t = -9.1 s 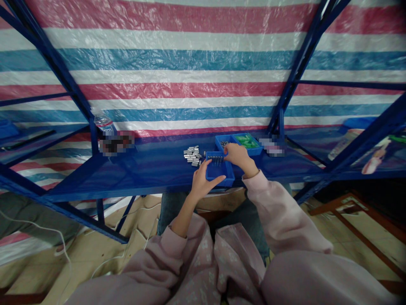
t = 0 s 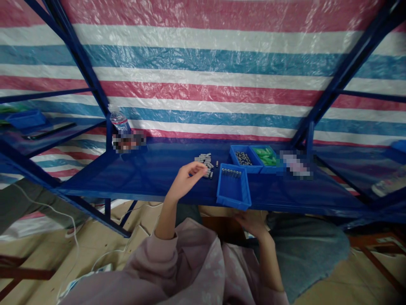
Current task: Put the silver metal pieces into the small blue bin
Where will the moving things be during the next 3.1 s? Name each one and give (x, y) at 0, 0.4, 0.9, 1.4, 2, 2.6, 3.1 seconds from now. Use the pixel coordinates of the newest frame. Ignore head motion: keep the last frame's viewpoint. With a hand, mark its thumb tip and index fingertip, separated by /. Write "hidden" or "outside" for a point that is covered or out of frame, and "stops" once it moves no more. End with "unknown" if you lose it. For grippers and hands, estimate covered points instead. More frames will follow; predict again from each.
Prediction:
small silver metal piece: hidden hidden hidden (201, 175) (227, 169) (231, 171) hidden
left hand: (206, 171)/(208, 172) (197, 170)/(197, 167) (209, 180)/(206, 176) (205, 178)/(204, 173) (225, 168)/(227, 170) (221, 172)/(226, 177) (221, 170)/(222, 174)

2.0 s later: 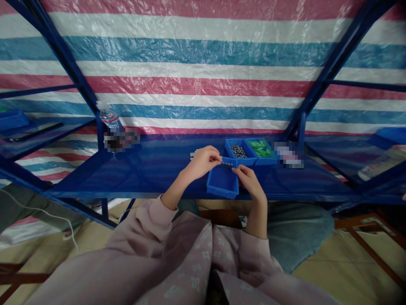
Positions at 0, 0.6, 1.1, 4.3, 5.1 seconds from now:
left hand: (219, 162)/(222, 163) (216, 166)/(221, 170) (216, 163)/(217, 168) (196, 164)/(195, 160) (207, 173)/(213, 168)

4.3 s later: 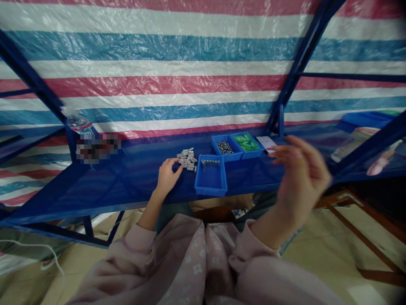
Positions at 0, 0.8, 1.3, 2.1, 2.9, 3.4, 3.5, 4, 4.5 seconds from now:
small silver metal piece: hidden hidden (191, 165) (217, 163) hidden hidden hidden hidden hidden
left hand: (183, 165)/(182, 161) (195, 174)/(201, 168) (192, 169)/(195, 161) (213, 165)/(216, 168) (210, 162)/(211, 166) (206, 163)/(209, 157) (205, 163)/(208, 157) (202, 163)/(205, 159) (200, 161)/(205, 157)

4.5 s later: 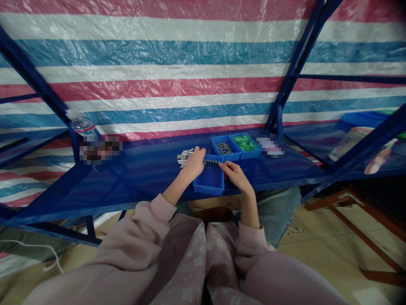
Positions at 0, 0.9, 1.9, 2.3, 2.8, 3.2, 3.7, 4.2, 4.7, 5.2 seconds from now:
left hand: (200, 162)/(205, 158) (216, 168)/(210, 158) (203, 160)/(205, 157) (202, 162)/(207, 159) (202, 162)/(207, 159) (202, 163)/(208, 155) (204, 165)/(208, 156) (207, 157)/(205, 152) (194, 172)/(184, 167) (194, 170)/(186, 169)

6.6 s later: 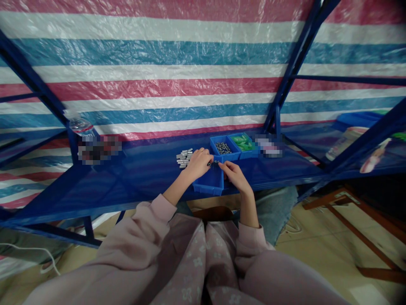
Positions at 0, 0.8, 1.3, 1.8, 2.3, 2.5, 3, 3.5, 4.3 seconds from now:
small silver metal piece: hidden hidden hidden hidden hidden (191, 165) (210, 155) (216, 162) hidden
left hand: (209, 164)/(211, 164) (198, 155)/(193, 149) (193, 169)/(192, 166) (192, 169)/(192, 169) (191, 169)/(194, 166) (192, 169)/(195, 167) (210, 156)/(211, 152) (213, 163)/(217, 162) (203, 154)/(202, 150)

